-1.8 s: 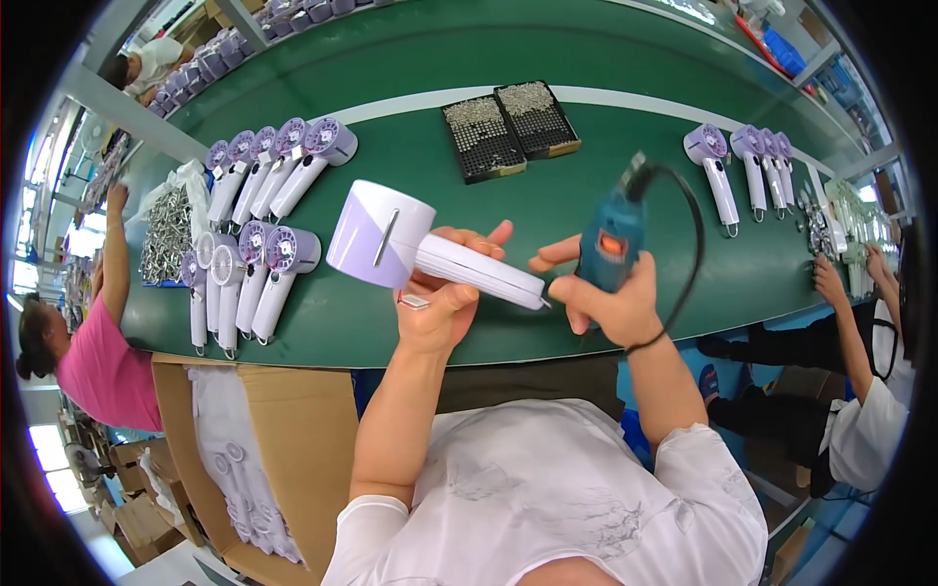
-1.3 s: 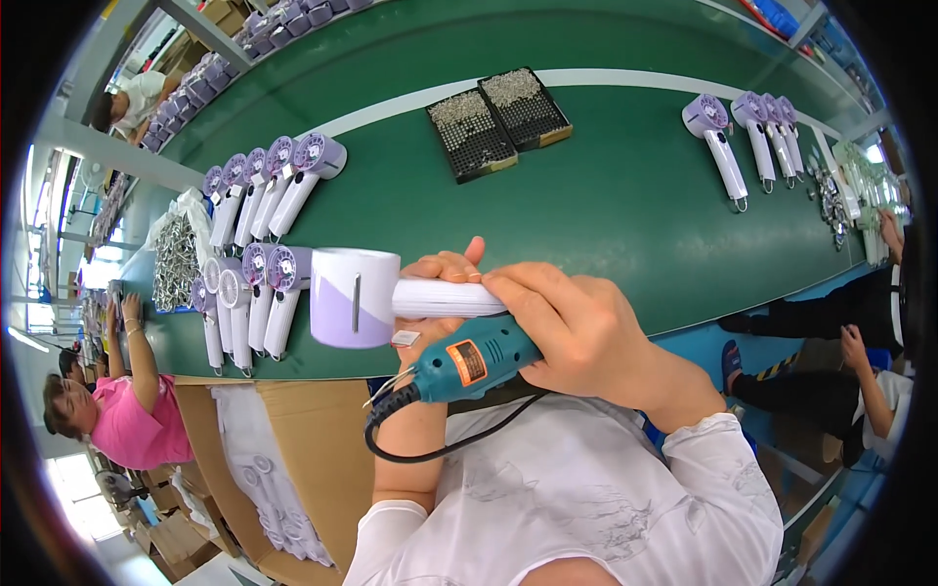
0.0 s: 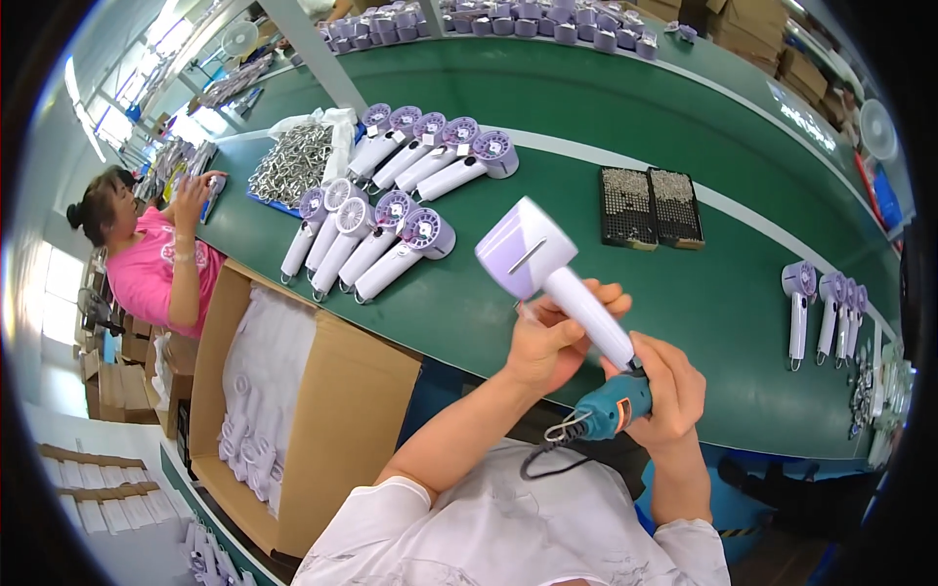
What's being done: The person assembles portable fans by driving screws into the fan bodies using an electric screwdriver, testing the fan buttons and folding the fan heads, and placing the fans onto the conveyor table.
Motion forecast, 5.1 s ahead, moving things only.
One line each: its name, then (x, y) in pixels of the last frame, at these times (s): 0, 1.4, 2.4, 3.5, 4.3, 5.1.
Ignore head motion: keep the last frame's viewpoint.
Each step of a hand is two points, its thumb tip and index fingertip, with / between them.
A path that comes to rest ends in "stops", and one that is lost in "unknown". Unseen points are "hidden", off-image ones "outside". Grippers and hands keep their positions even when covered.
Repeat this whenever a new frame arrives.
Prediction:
teal electric screwdriver: (616, 404) (633, 374) (715, 142) (681, 145) (699, 165) (658, 186)
white and purple handheld fan: (557, 278) (543, 278) (568, 192) (579, 199) stops
left hand: (576, 330)/(594, 282) (587, 335)/(601, 294) (584, 215)/(582, 225) (593, 221)/(589, 231) stops
right hand: (612, 369)/(640, 340) (621, 366)/(635, 331) (692, 120)/(680, 129) (650, 124)/(641, 139) (708, 138)/(663, 142) (627, 184)/(611, 195)

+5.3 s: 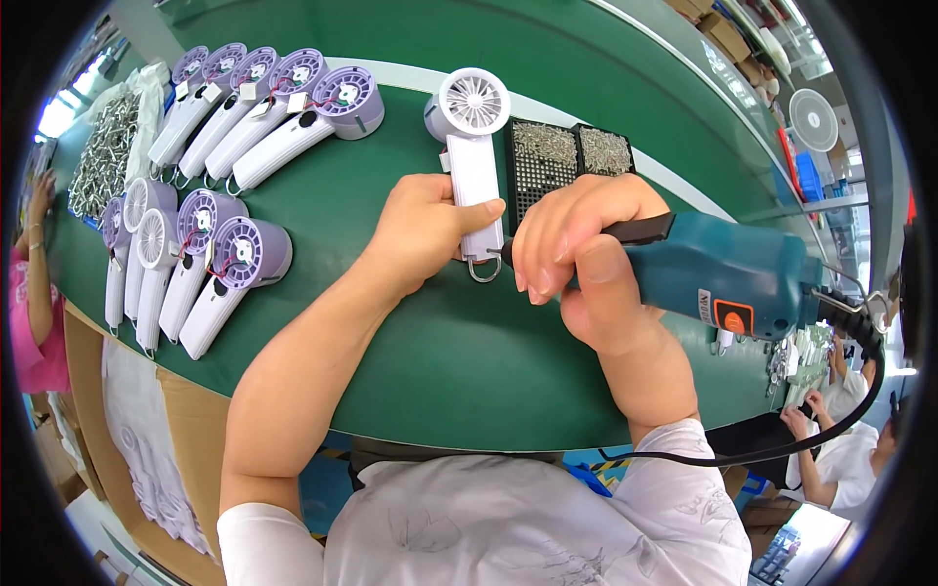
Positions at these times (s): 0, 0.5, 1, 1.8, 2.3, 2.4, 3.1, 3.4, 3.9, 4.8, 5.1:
teal electric screwdriver: (683, 267) (663, 262) (767, 277) (582, 262) (584, 260) (591, 259) (615, 256) (766, 235) (745, 179) (685, 129) (676, 118)
white and purple handheld fan: (473, 161) (478, 160) (467, 202) (509, 340) (516, 339) (518, 342) (532, 342) (530, 345) (542, 346) stops
left hand: (499, 204)/(493, 209) (502, 198)/(498, 207) (469, 281)/(449, 258) (495, 383)/(486, 346) (492, 300)/(513, 224) (508, 306)/(535, 223) (520, 316)/(548, 249) (523, 323)/(552, 256) (531, 326)/(561, 260) unknown
right hand: (587, 246)/(569, 238) (557, 248)/(553, 240) (742, 245)/(719, 252) (557, 280)/(549, 277) (558, 267)/(552, 269) (561, 270)/(555, 272) (595, 252)/(578, 262) (836, 237)/(733, 156) (810, 242)/(722, 94) (778, 181)/(644, 46) (712, 134)/(624, 110)

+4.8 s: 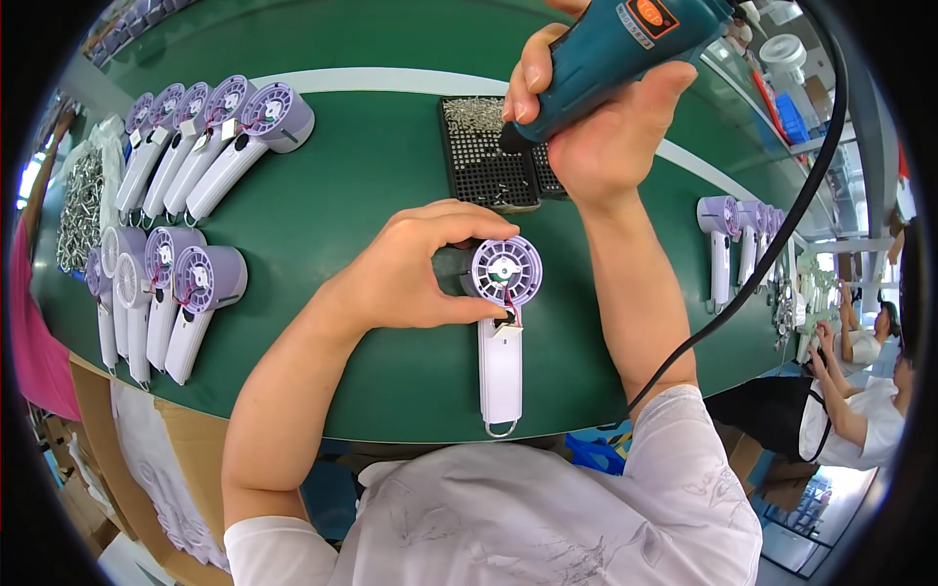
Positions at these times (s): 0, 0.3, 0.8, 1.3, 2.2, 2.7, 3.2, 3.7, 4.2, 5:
teal electric screwdriver: (604, 62) (596, 55) (598, 70) (595, 72) (748, 183) (718, 235) (645, 235) (603, 222) (738, 139) (681, 102)
right hand: (733, 101)/outside (641, 63)/(540, 61) (543, 58)/(529, 13) (539, 55)/(521, 31) (742, 118)/(703, 99) (634, 192)/(625, 190) (516, 231)/(518, 224) (476, 248)/(493, 238) (702, 84)/(676, 79) (644, 66)/(631, 72)

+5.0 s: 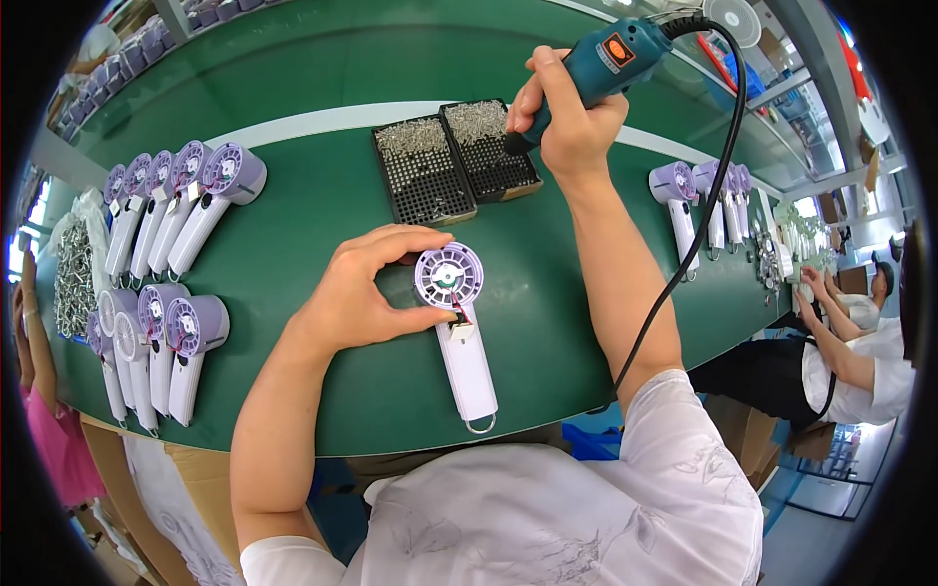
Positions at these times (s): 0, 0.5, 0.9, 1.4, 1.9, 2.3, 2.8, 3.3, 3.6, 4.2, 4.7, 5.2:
teal electric screwdriver: (586, 79) (580, 78) (623, 84) (619, 139) (599, 134) (413, 159) (495, 155) (587, 85) (527, 80) (501, 85) (434, 66) (667, 166)
white and purple handheld fan: (459, 331) (458, 330) (460, 328) (461, 329) (466, 326) (440, 329) (457, 329) (460, 326) stops
left hand: (443, 315)/(448, 243) (443, 314)/(447, 241) (449, 312)/(450, 240) (451, 315)/(446, 239) (451, 316)/(448, 242) (417, 308)/(402, 246) (446, 314)/(434, 251) (450, 313)/(447, 242) stops
right hand: (541, 55)/(532, 64) (529, 58)/(527, 73) (582, 45)/(561, 52) (554, 121)/(508, 125) (483, 151)/(471, 147) (381, 203)/(383, 172) (412, 206)/(420, 194) (537, 56)/(524, 61) (474, 53)/(462, 63) (443, 67)/(435, 80) (367, 78)/(380, 89) (636, 110)/(588, 112)

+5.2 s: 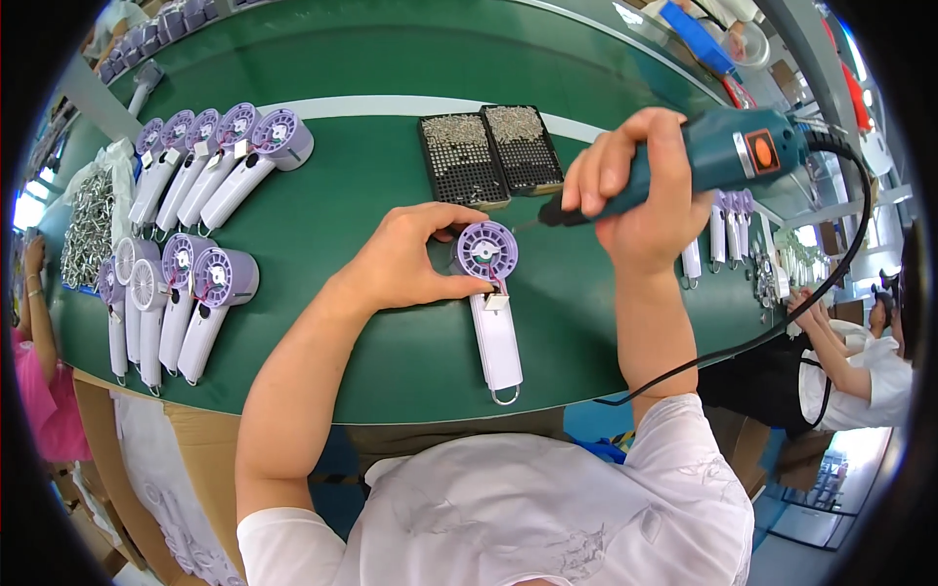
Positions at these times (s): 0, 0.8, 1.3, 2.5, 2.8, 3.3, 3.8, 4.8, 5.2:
teal electric screwdriver: (683, 164) (645, 190) (613, 208) (762, 459) (757, 424) (723, 215) (466, 248) (520, 218) (607, 107)
white and purple handheld fan: (492, 305) (487, 303) (500, 296) (655, 222) (664, 222) stops
white and purple handheld fan: (214, 308) (214, 308) (214, 308) (214, 308) (214, 308) (222, 293) (289, 252) (373, 166) (358, 118)
left hand: (484, 288)/(485, 222) (481, 286)/(481, 221) (495, 287)/(492, 225) (661, 209)/(653, 171) (563, 255)/(584, 222) (226, 324)/(199, 296) (305, 266)/(306, 242) (436, 217)/(428, 186) (386, 133)/(397, 146)
right hand: (662, 120)/(626, 119) (573, 170)/(570, 175) (564, 191)/(565, 198) (753, 455)/(749, 432) (752, 416)/(741, 399) (723, 185)/(670, 166) (416, 299)/(419, 274) (460, 270)/(452, 223) (687, 96)/(541, 68)

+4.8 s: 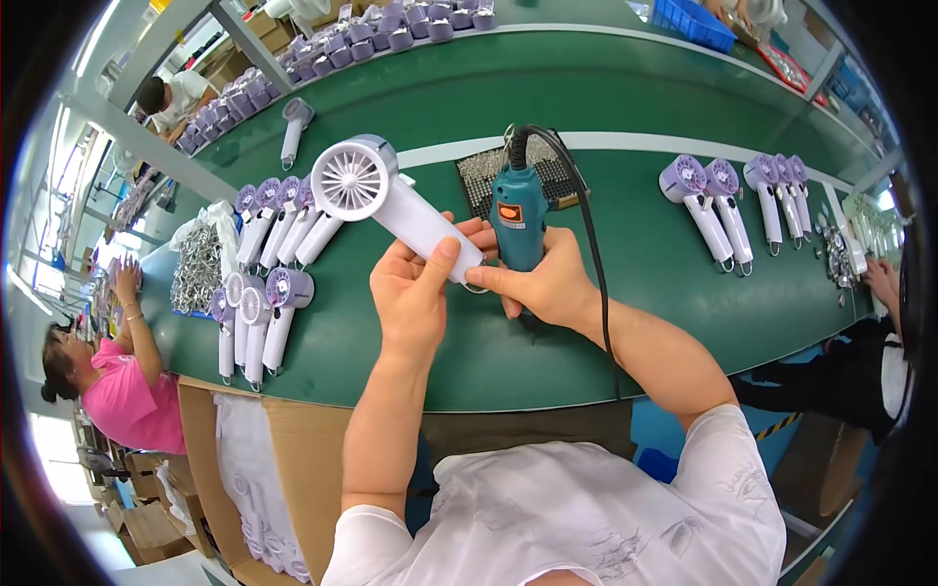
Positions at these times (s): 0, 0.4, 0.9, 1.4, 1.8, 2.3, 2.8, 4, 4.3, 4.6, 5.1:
teal electric screwdriver: (519, 229) (554, 119) (512, 102) (504, 113) (498, 116) (507, 115) (487, 151) (478, 188) (600, 153) (544, 225) (549, 244)
white and purple handheld fan: (399, 208) (400, 172) (433, 195) (436, 197) (437, 195) (435, 194) (433, 195) (431, 194) (409, 193) (442, 301) (507, 309)
left hand: (447, 237)/(449, 216) (421, 181)/(437, 188) (454, 210)/(460, 222) (457, 211)/(462, 223) (459, 208)/(464, 220) (456, 205)/(461, 219) (457, 206)/(461, 218) (454, 218)/(458, 227) (434, 222)/(419, 231) (432, 343)/(417, 327) (512, 354)/(492, 324)
right hand: (471, 274)/(467, 241) (599, 82)/(507, 103) (466, 100)/(464, 105) (463, 110)/(462, 114) (455, 115)/(458, 122) (461, 112)/(465, 117) (454, 151)/(438, 161) (428, 214)/(428, 209) (510, 163)/(500, 162) (513, 248)/(520, 253) (520, 254)/(527, 263)

